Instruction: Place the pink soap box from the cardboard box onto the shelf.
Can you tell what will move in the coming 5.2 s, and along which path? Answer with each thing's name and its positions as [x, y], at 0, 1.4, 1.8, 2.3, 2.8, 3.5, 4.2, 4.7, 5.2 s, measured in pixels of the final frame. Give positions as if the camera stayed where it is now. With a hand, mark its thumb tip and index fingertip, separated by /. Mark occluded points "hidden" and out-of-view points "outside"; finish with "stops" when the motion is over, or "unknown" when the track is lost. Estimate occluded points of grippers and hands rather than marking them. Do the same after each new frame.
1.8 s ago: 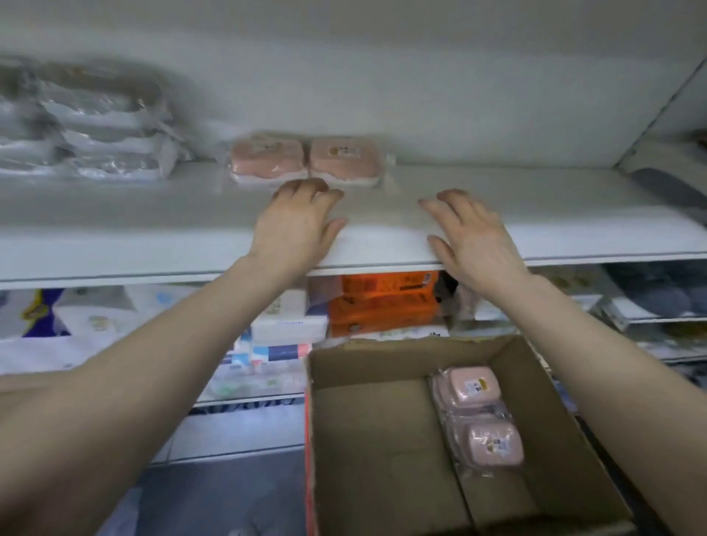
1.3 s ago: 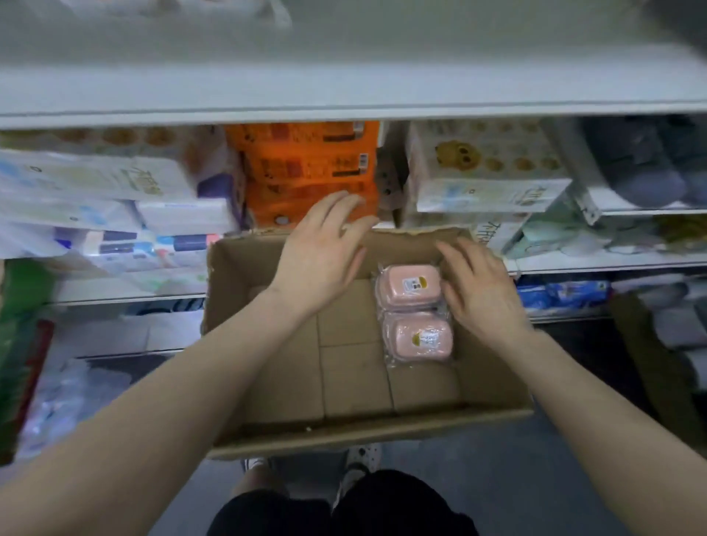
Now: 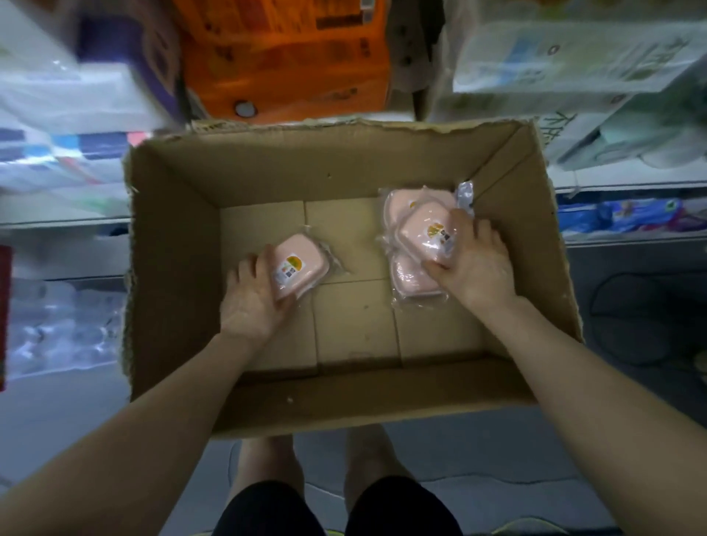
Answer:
pink soap box in plastic wrap: [294, 265] [309, 274] [226, 215] hidden hidden hidden hidden hidden hidden
pink soap box in plastic wrap: [431, 233] [421, 241] [377, 164] hidden hidden outside hidden outside outside
left hand: [294, 294]/[264, 249] [316, 302]/[299, 245] [250, 256]/[191, 172] unknown
right hand: [426, 269]/[454, 222] [411, 277]/[438, 213] [378, 226]/[398, 94] unknown

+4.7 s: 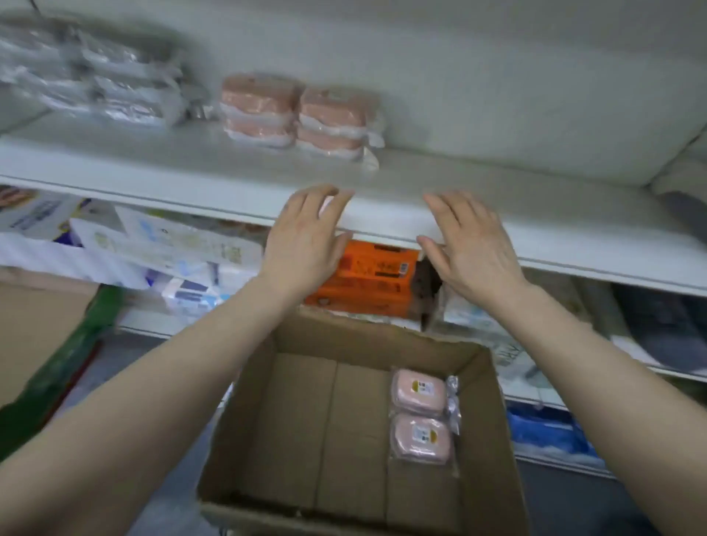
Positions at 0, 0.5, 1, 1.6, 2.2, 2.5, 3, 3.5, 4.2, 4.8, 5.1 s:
pink soap box in plastic wrap: [420, 391] [420, 391] [423, 397] [302, 405] [319, 413] [328, 410] [307, 347] [237, 164] [268, 75] stops
pink soap box in plastic wrap: [421, 438] [421, 438] [417, 450] [406, 426] [402, 424] [404, 417] [388, 338] [353, 169] [330, 72] [326, 78] [326, 79]
left hand: [347, 233]/[344, 195] [400, 406]/[411, 379] [409, 414]/[417, 377] [318, 424]/[285, 393] [315, 422]/[331, 389] [335, 431]/[328, 386] [313, 378]/[289, 325] [245, 197]/[211, 130] [257, 78]/[263, 54] [256, 94]/[263, 54] [258, 92]/[265, 50]
right hand: [425, 235]/[434, 196] [447, 457]/[445, 405] [435, 474]/[432, 439] [405, 447]/[419, 414] [400, 448]/[408, 400] [403, 443]/[415, 394] [399, 374]/[400, 307] [360, 210]/[367, 134] [340, 99]/[335, 37] [324, 91]/[337, 73] [321, 91]/[334, 73]

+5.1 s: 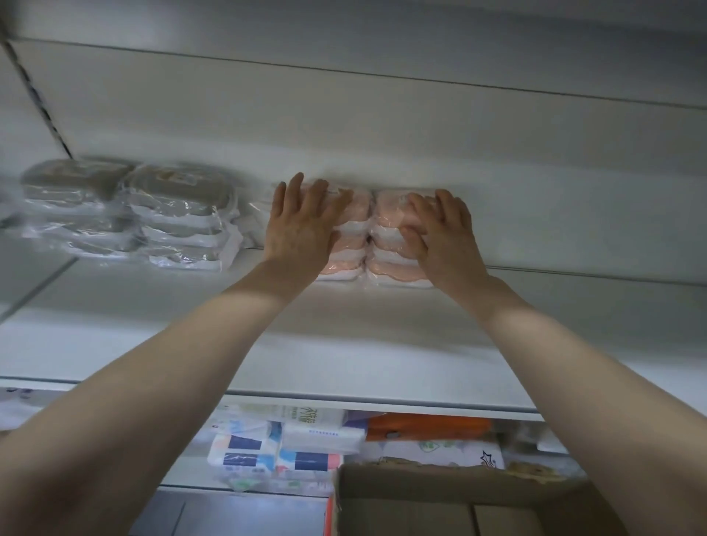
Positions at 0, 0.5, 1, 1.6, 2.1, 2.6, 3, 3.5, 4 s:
left hand: [332, 231]/[343, 190] [323, 280]/[328, 206] [326, 271]/[336, 192] [326, 261]/[323, 185] [325, 251]/[318, 185] [234, 298]/[224, 234] [68, 240]/[13, 172] [65, 206]/[34, 160] [84, 217]/[77, 171]
right hand: [406, 228]/[412, 203] [419, 277]/[427, 212] [404, 274]/[421, 196] [390, 261]/[420, 195] [392, 254]/[428, 201] [316, 261]/[331, 190] [168, 237]/[184, 178] [154, 219]/[176, 173] [163, 249]/[156, 182]

